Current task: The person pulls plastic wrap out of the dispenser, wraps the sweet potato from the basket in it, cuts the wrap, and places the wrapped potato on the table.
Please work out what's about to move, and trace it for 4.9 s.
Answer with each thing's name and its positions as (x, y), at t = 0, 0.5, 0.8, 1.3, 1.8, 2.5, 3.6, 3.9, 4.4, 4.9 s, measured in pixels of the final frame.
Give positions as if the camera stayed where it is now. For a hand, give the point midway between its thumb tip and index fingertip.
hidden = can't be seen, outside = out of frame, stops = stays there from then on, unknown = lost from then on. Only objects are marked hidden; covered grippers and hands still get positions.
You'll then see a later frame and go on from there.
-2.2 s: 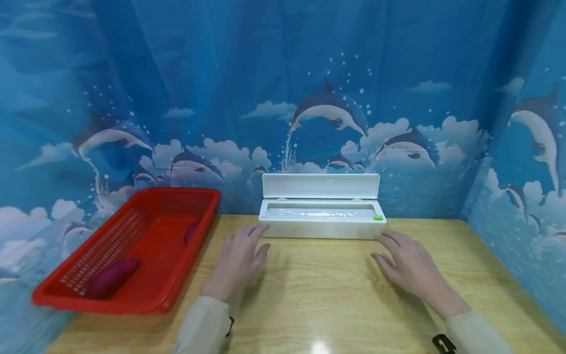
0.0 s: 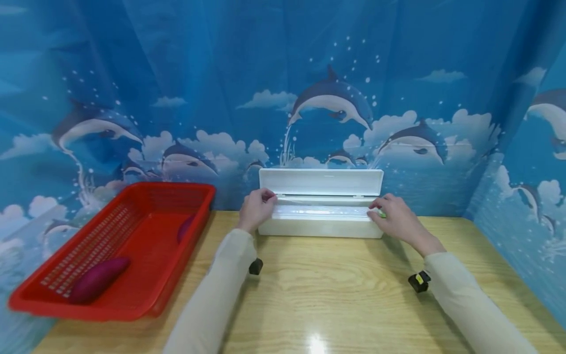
clear plastic wrap sheet: (322, 208) (321, 206) (320, 204) (321, 204) (320, 205) (320, 198) (321, 188) (322, 184) (323, 180) (323, 176)
left hand: (275, 198) (274, 196) (274, 197) (274, 195) (273, 195) (271, 183) (268, 166) (266, 162) (266, 154) (265, 147)
right hand: (369, 211) (365, 211) (367, 207) (368, 198) (366, 205) (374, 184) (378, 164) (379, 159) (381, 151) (385, 144)

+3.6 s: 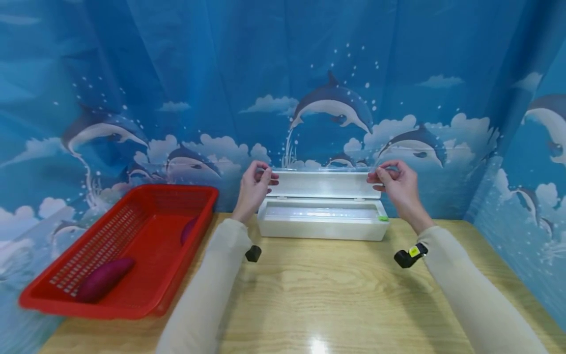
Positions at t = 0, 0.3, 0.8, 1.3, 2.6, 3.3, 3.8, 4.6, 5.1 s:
clear plastic wrap sheet: (322, 190) (323, 186) (323, 183) (323, 178) (323, 170) (326, 179) (326, 198) (325, 233) (324, 251)
left hand: (270, 169) (269, 164) (268, 157) (267, 150) (264, 136) (262, 155) (260, 186) (267, 241) (270, 266)
right hand: (378, 167) (379, 162) (381, 154) (385, 147) (393, 132) (402, 156) (404, 188) (397, 245) (393, 278)

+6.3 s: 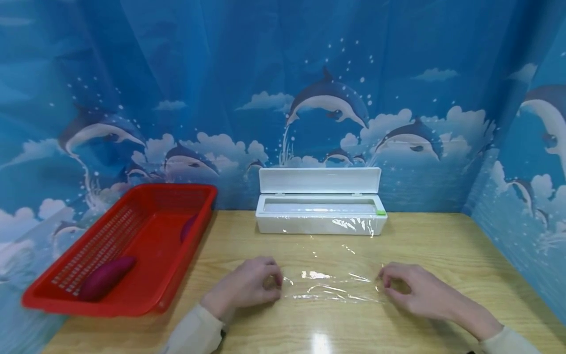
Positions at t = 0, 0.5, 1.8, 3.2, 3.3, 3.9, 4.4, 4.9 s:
purple sweet potato: (187, 229) (187, 229) (187, 229) (187, 229) (180, 227) (168, 234) stops
left hand: (278, 292) (277, 284) (199, 217) unknown
right hand: (384, 291) (371, 275) stops

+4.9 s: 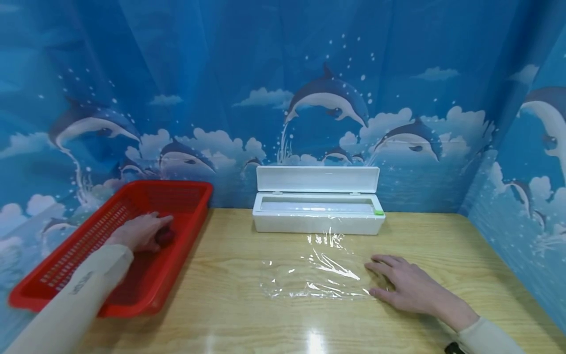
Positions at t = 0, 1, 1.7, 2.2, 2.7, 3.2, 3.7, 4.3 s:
purple sweet potato: (163, 235) (160, 207) (168, 199) (196, 208) (218, 213) (247, 220) (274, 228) (300, 244)
left hand: (165, 237) (165, 213) (173, 202) (201, 214) (224, 218) (253, 225) (280, 233) (306, 247)

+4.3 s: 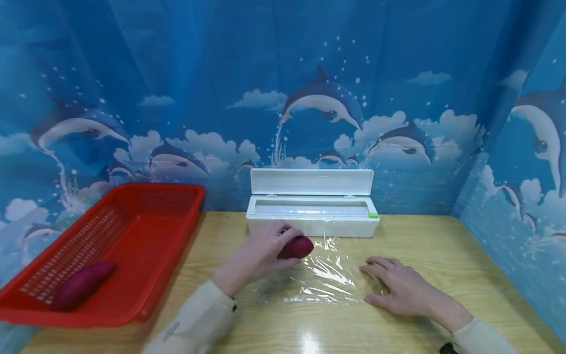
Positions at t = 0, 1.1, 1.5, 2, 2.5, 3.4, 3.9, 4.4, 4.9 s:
clear plastic wrap sheet: (317, 268) (317, 268) (317, 268) (322, 274) (317, 273) (320, 270) (322, 255) (319, 247) (317, 244)
purple sweet potato: (294, 248) (320, 256) (318, 256) (315, 256) (311, 259) (311, 259) (311, 255) (311, 253) (316, 253)
left hand: (301, 251) (328, 256) (327, 255) (318, 259) (257, 294) (257, 284) (259, 263) (261, 246) (262, 248)
right hand: (361, 283) (361, 283) (364, 281) (373, 302) (376, 301) (379, 288) (379, 270) (373, 249) (367, 249)

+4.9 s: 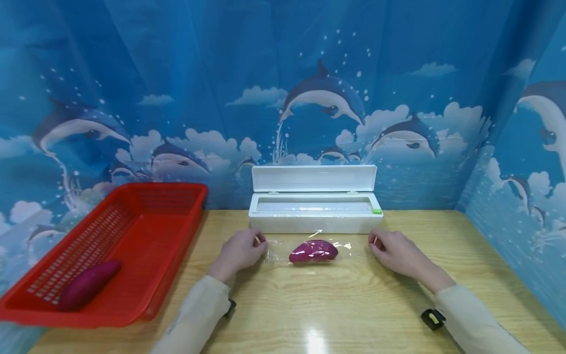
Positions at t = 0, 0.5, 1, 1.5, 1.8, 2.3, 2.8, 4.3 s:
left hand: (265, 246) (259, 238) (303, 215) (338, 209) (348, 209) (365, 207) (372, 208) (369, 213)
right hand: (370, 246) (387, 236) (377, 208) (371, 211) stops

